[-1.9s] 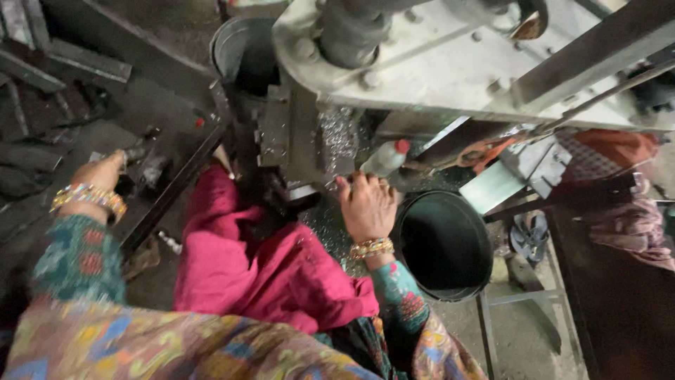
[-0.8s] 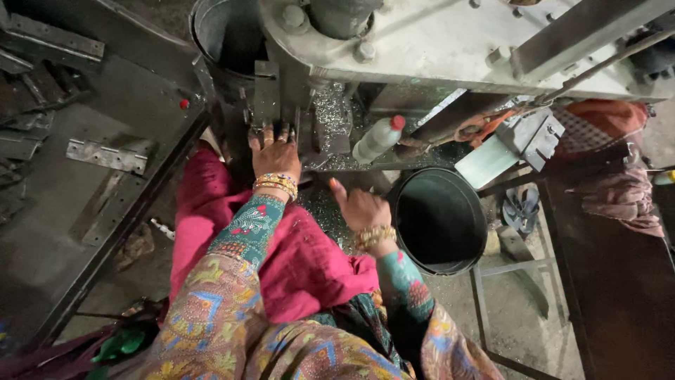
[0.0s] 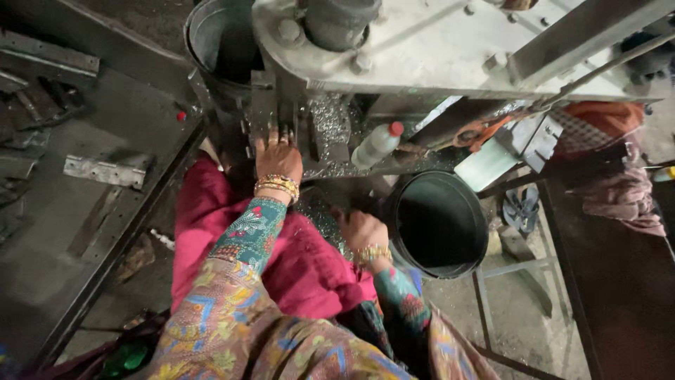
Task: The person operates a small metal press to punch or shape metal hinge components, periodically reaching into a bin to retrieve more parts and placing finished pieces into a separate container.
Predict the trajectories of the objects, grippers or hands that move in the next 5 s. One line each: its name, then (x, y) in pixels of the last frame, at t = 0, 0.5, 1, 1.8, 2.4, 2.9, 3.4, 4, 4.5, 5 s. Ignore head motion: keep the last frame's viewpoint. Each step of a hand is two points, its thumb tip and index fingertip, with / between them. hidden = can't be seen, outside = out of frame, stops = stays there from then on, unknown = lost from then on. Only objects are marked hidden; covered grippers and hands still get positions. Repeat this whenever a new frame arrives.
steel butt hinge: (282, 122) (283, 117) (285, 108) (293, 142) (310, 138) (260, 152) (287, 141) (284, 138) (290, 123) (290, 116)
metal press lever: (335, 209) (334, 210) (333, 208) (335, 190) (335, 190) (335, 190) (334, 185) (337, 208) stops
left hand: (294, 145)/(291, 133) (294, 148)/(291, 129) (296, 133)/(293, 122) (302, 181)/(292, 154) (325, 159)/(318, 142) (282, 161)/(281, 145) (297, 171)/(298, 154) (292, 162)/(291, 158) (297, 146)/(292, 146) (295, 133)/(291, 135)
right hand: (339, 211)/(352, 224) (338, 217)/(343, 227) (334, 218)/(338, 212) (346, 162)/(371, 142) (370, 157)/(391, 141) (363, 160)/(378, 146) (339, 167)/(353, 175) (342, 211)/(348, 210) (337, 198)/(353, 211) (336, 210)/(351, 221)

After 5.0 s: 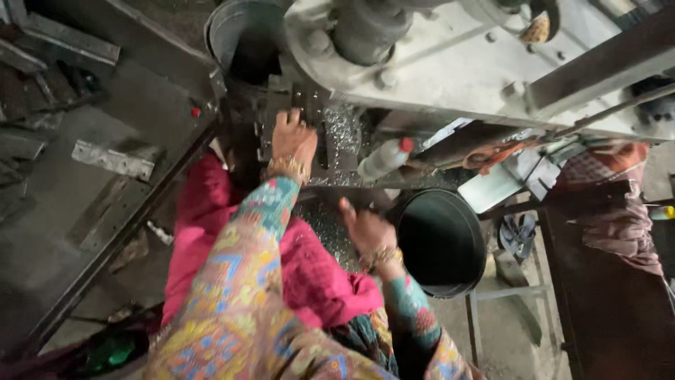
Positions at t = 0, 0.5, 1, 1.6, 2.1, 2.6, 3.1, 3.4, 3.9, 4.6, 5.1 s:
steel butt hinge: (306, 111) (309, 97) (312, 96) (312, 96) (312, 96) (312, 96) hidden hidden hidden hidden hidden
shiny steel butt hinge: (113, 160) (113, 160) (113, 160) (112, 137) (251, 128) (309, 141) (308, 136) (306, 122) (309, 118) (303, 127) (304, 119)
metal press lever: (344, 206) (343, 192) (341, 212) (342, 214) (347, 208) (347, 189) (346, 185) (345, 211) (352, 204) (343, 216) (345, 198)
left hand: (309, 129)/(305, 130) (307, 119)/(304, 108) (246, 137)/(247, 125) (100, 119)/(66, 113) (260, 155)/(260, 154) (308, 159)/(306, 159) (310, 153)/(308, 151) (308, 143)/(305, 140) (313, 142)/(307, 141) (308, 150)/(303, 149) (310, 145)/(307, 145)
right hand: (345, 209)/(359, 221) (346, 195)/(363, 216) (347, 214)/(361, 213) (343, 228)/(361, 223) (347, 216)/(358, 219) (352, 201)/(363, 201) (349, 197)/(362, 198) (344, 226)/(355, 224) (346, 215)/(359, 215) (343, 225)/(355, 223) (350, 207)/(358, 210)

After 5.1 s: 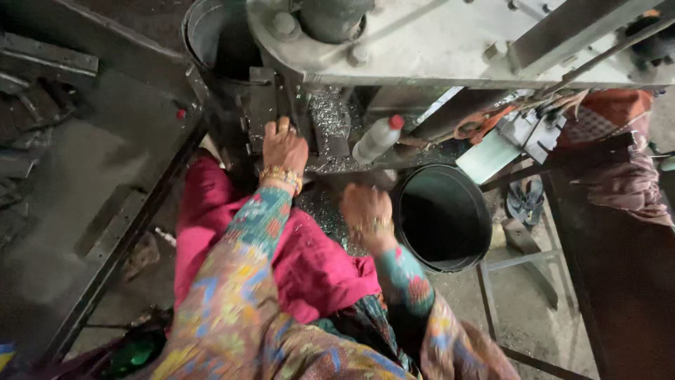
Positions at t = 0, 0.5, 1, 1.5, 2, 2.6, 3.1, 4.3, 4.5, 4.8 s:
shiny steel butt hinge: (288, 116) (285, 99) (283, 91) (304, 131) (287, 135) (293, 115) (290, 105) hidden hidden hidden
metal press lever: (340, 190) (336, 186) (337, 185) (335, 186) (333, 178) (337, 181) (335, 182) (341, 202) (336, 196) (335, 194)
left hand: (299, 142)/(296, 144) (289, 116)/(286, 118) (285, 118)/(284, 108) (309, 152)/(316, 138) (294, 166)/(291, 162) (301, 142)/(297, 145) (297, 131)/(293, 134) (261, 151)/(254, 140) (130, 218)/(74, 198) (116, 244)/(98, 236)
right hand: (346, 199)/(354, 201) (347, 196)/(353, 200) (343, 195)/(351, 200) (336, 202)/(349, 197) (343, 188)/(350, 188) (343, 197)/(357, 195) (344, 197)/(353, 200) (342, 214)/(359, 212) (343, 207)/(361, 205) (342, 209)/(363, 205)

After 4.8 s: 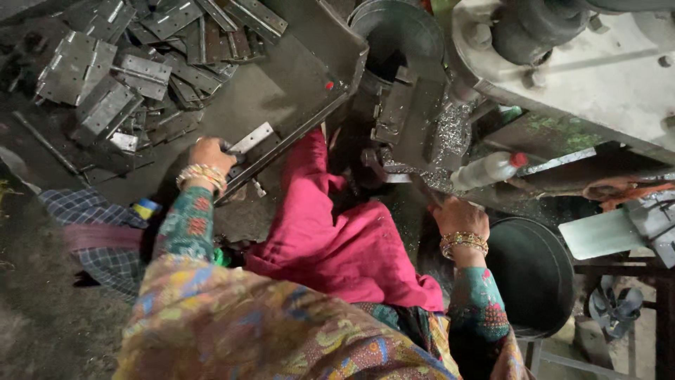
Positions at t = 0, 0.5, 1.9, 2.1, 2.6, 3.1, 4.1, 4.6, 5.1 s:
dark steel butt hinge: (249, 146) (405, 141) (422, 104) (421, 100) (416, 94) (417, 86) (404, 131) (413, 129) (413, 116)
metal press lever: (427, 192) (434, 190) (431, 191) (428, 209) (419, 209) (419, 211) (438, 190) (420, 225) (423, 214)
left hand: (237, 158)/(227, 147) (401, 157)/(408, 141) (417, 130)/(412, 127) (418, 125)/(419, 110) (417, 123)/(415, 116) (418, 106)/(415, 102) (401, 153)/(400, 146) (409, 146)/(406, 144) (411, 141)/(405, 139)
right hand: (430, 208)/(450, 213) (432, 205)/(446, 202) (433, 206)/(446, 212) (424, 216)/(438, 220) (419, 220)/(428, 226) (419, 224)/(429, 229) (447, 184)/(453, 200) (420, 227)/(428, 240) (421, 218)/(430, 233)

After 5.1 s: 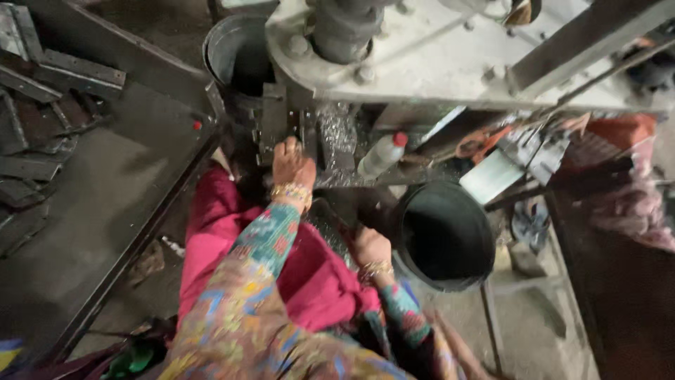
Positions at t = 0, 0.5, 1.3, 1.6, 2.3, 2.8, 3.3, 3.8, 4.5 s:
dark steel butt hinge: (298, 137) (302, 122) (304, 109) (303, 110) hidden hidden hidden hidden hidden
grey steel butt hinge: (82, 75) (82, 75) (82, 75) (82, 75) (82, 75) (73, 89) (109, 217) stops
brownish steel hinge with pin: hidden hidden hidden hidden (22, 84) (22, 84) (33, 92) (116, 113) (128, 156)
steel butt hinge: hidden hidden hidden hidden hidden hidden hidden (90, 122) (201, 238)
metal press lever: (344, 224) (343, 224) (346, 220) (346, 222) (342, 213) (348, 218) (346, 219) (339, 212) (376, 233)
left hand: (308, 160)/(303, 159) (313, 150)/(310, 149) (305, 134)/(301, 137) (312, 155)/(307, 153) (134, 134)/(115, 115) (129, 119)/(125, 117) (84, 125)/(51, 120) (124, 135)/(117, 125) (220, 245)/(213, 228)
right hand: (341, 229)/(357, 238) (348, 226)/(361, 238) (348, 222)/(363, 231) (347, 227)/(361, 231) (362, 208)/(376, 209) (365, 219)/(375, 210) (363, 222)/(376, 211) (352, 211)/(368, 214) (275, 262)/(281, 233)

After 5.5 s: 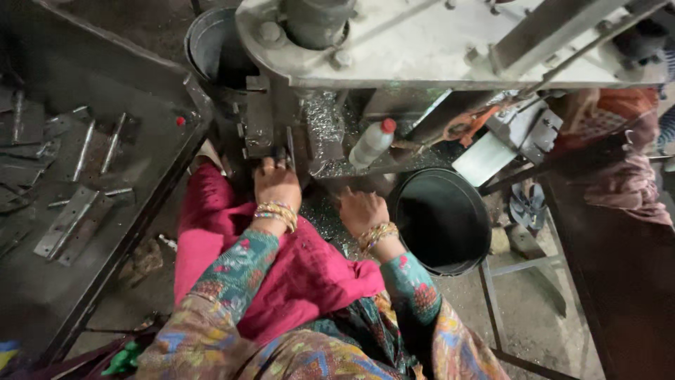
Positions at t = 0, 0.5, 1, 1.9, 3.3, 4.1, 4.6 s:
steel butt hinge: (283, 153) (279, 133) (284, 120) (277, 103) (280, 120) (284, 109) (277, 98)
metal press lever: (335, 194) (337, 216) (345, 209) (334, 214) (332, 202) (328, 189) (328, 191)
left hand: (291, 177)/(289, 161) (289, 151)/(287, 142) (296, 141)/(291, 133) (285, 110)/(285, 91) (287, 145)/(287, 139) (291, 136)/(288, 139) (283, 110)/(278, 108)
right hand: (345, 202)/(348, 197) (341, 219)/(353, 220) (338, 223)/(351, 223) (335, 221)/(346, 222) (336, 214)/(353, 215) (333, 197)/(353, 198) (333, 198)/(350, 203)

